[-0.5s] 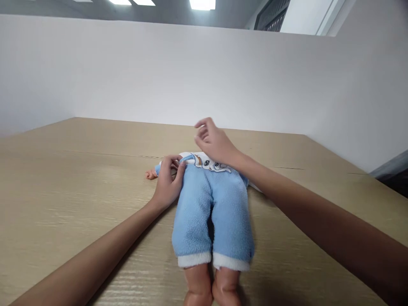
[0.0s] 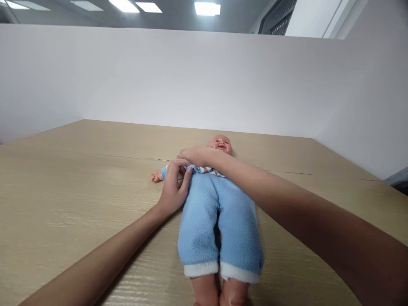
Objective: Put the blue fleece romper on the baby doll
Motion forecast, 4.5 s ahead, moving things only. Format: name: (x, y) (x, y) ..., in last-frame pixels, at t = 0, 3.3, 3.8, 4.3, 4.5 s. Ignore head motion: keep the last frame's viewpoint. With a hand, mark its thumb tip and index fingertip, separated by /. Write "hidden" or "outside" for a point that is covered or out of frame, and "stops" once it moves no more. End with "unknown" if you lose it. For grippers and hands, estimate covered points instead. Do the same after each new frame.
baby doll: (219, 190) (216, 184) (217, 181) stops
right hand: (186, 163)/(181, 162) (209, 154)/(212, 156) (213, 153)/(215, 153) stops

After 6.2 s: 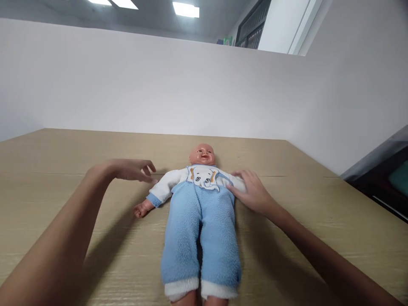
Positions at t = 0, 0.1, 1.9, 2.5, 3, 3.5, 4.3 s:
left hand: (158, 181)/(156, 173) (170, 172)/(168, 165) (219, 162)/(215, 165) (215, 161)/(211, 162) (216, 167)/(214, 165) (204, 165)/(200, 164) (175, 184)/(173, 188)
right hand: (229, 186)/(232, 176) (242, 198)/(243, 184) (222, 165)/(221, 172) unknown

